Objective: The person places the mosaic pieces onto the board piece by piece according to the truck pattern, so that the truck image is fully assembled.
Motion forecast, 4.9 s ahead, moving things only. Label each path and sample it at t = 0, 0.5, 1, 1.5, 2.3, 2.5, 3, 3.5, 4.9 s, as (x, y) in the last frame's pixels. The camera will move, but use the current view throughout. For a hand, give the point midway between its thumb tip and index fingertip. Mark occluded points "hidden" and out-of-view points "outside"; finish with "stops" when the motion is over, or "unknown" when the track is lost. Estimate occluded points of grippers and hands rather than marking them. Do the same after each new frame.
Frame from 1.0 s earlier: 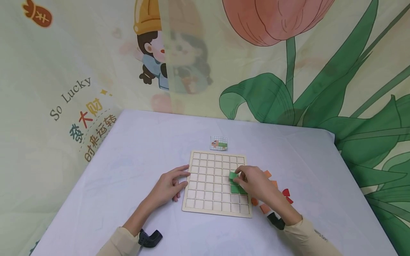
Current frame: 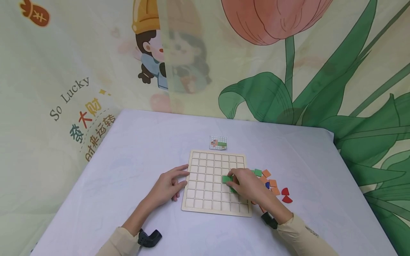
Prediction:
green square tile: (258, 172) (258, 172) (258, 172) (258, 172) (258, 172) (258, 172) (258, 170) (258, 169) (241, 179)
right hand: (225, 182) (226, 182) (226, 182) (245, 176) (258, 175) (259, 174) (259, 173) (259, 173) (241, 182)

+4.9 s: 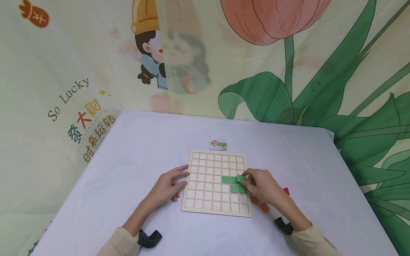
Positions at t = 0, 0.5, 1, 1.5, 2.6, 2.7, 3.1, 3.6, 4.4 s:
green square tile: (241, 179) (232, 184) (227, 187) stops
right hand: (241, 182) (233, 187) (226, 191) (226, 191) (226, 190) (228, 189) (240, 186) (251, 184) (259, 183)

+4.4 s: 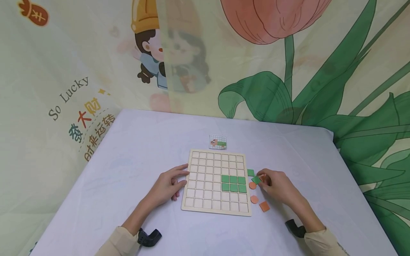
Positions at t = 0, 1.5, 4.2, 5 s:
green square tile: (256, 180) (257, 180) (218, 186) (217, 186)
right hand: (259, 182) (258, 183) (218, 189) (218, 189)

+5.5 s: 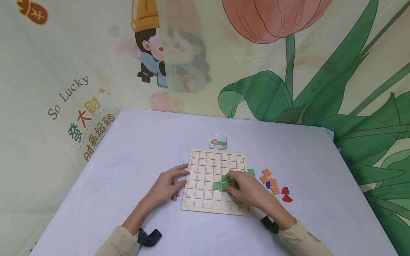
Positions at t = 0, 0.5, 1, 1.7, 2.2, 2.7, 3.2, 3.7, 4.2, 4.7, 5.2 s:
green square tile: (251, 172) (251, 172) (251, 172) (251, 172) (251, 172) (251, 171) (245, 173) (235, 174) (225, 176) (219, 177) (218, 177)
right hand: (223, 186) (242, 178) (251, 174) (253, 175) (253, 175) (253, 174) (247, 176) (237, 177) (226, 179) (219, 181) (218, 180)

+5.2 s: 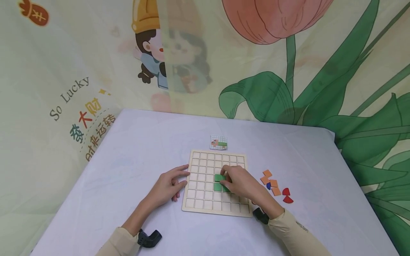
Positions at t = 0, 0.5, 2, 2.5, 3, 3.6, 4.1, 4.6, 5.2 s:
orange square tile: (267, 174) (267, 174) (267, 174) (267, 174) (267, 174) (267, 173) (267, 173) (258, 176) (234, 181)
right hand: (219, 181) (218, 181) (259, 185) (268, 180) (269, 175) (269, 175) (269, 175) (259, 180) (235, 184)

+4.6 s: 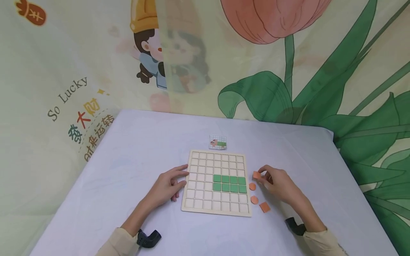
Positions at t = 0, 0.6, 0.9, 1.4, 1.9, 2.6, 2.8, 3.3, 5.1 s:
orange square tile: (257, 176) (233, 181) (225, 184) (215, 186) (209, 186) stops
right hand: (258, 179) (234, 184) (226, 186) (215, 189) (209, 188) (209, 187) (209, 187) (220, 189) (265, 209)

